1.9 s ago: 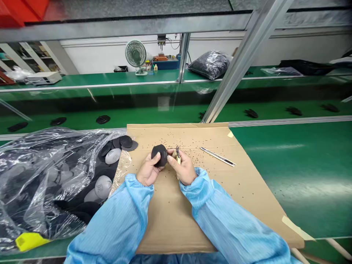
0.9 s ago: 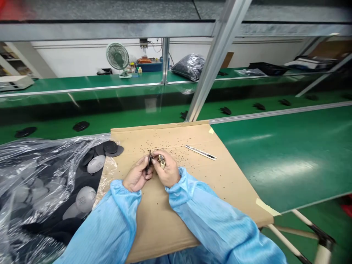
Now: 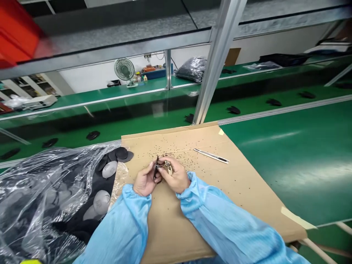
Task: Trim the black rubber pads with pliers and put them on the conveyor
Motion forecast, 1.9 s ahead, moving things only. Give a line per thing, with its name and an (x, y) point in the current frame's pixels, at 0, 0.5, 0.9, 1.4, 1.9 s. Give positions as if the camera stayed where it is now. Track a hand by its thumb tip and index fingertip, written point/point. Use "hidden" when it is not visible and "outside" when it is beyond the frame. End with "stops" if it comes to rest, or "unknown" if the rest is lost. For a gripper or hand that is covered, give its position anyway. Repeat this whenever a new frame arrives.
small pliers with yellowish handles: (168, 167) (169, 167) (170, 161) (170, 161) (162, 125)
black rubber pad with stem: (156, 168) (156, 166) (155, 165) (155, 163) (154, 133)
left hand: (155, 162)/(158, 162) (157, 164)/(154, 154) (156, 167)/(152, 165) (157, 166)/(148, 161) (156, 159)/(149, 154)
right hand: (162, 168)/(159, 161) (162, 169)/(159, 161) (165, 164)/(164, 155) (163, 164)/(163, 156) (155, 130)/(157, 127)

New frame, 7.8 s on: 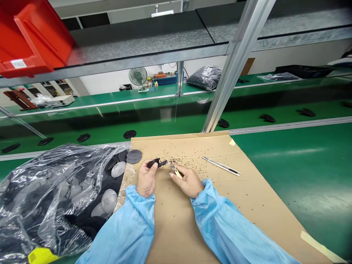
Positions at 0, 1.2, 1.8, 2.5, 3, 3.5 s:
left hand: (158, 163)/(152, 161) (158, 163)/(153, 161) (158, 163)/(154, 160) (162, 167)/(159, 159) (161, 168)/(163, 162) (162, 167)/(164, 164)
right hand: (172, 174)/(170, 174) (171, 176)/(175, 181) (173, 176)/(170, 177) (174, 173)/(171, 164) (173, 177)/(170, 168) (174, 177)/(171, 168)

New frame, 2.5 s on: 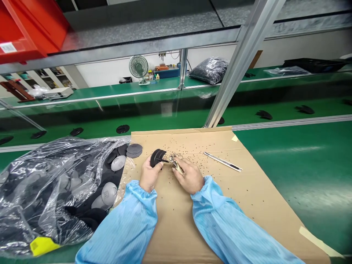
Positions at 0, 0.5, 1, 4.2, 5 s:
small pliers with yellowish handles: (176, 164) (171, 167) (172, 167) (142, 147) (163, 154)
flat black oval rubber disc: (134, 150) (134, 150) (134, 150) (134, 151) (150, 158)
right hand: (175, 168)/(172, 158) (173, 172)/(170, 162) (174, 171)/(172, 163) (140, 150)/(140, 149) unknown

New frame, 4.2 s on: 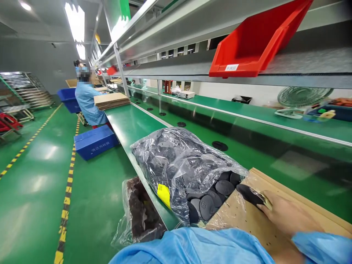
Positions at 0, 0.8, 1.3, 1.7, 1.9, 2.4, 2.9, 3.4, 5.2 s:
small pliers with yellowish handles: (266, 201) outside outside outside outside outside outside outside hidden
black rubber pad with stem: hidden hidden outside outside outside outside outside outside (275, 176)
flat black oval rubber disc: (250, 194) (304, 243) outside outside outside outside outside outside hidden

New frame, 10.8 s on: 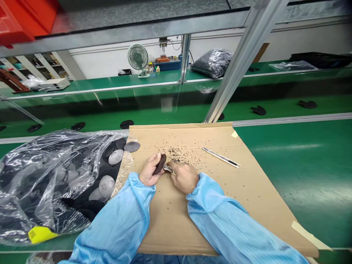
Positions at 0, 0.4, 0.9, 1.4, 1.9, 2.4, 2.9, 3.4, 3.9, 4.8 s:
small pliers with yellowish handles: (169, 169) (185, 148) (130, 146) (156, 131) (184, 154) (181, 158) (183, 156) (178, 164) (177, 163) (159, 103)
black rubber pad with stem: (160, 164) (167, 153) (165, 155) (164, 156) (162, 155) (165, 159) (166, 162) (166, 159) (165, 158) (153, 122)
flat black oval rubber disc: (131, 147) (131, 147) (128, 148) (148, 132) (172, 154) (167, 156) (166, 159) (164, 157) (164, 156) hidden
right hand: (173, 172)/(168, 169) (178, 148)/(179, 143) (133, 150)/(129, 144) (147, 134)/(150, 131) (174, 154)/(177, 154) (172, 157)/(174, 153) (170, 159)/(175, 156) (171, 161)/(169, 159) (172, 161)/(168, 160) (155, 108)/(158, 106)

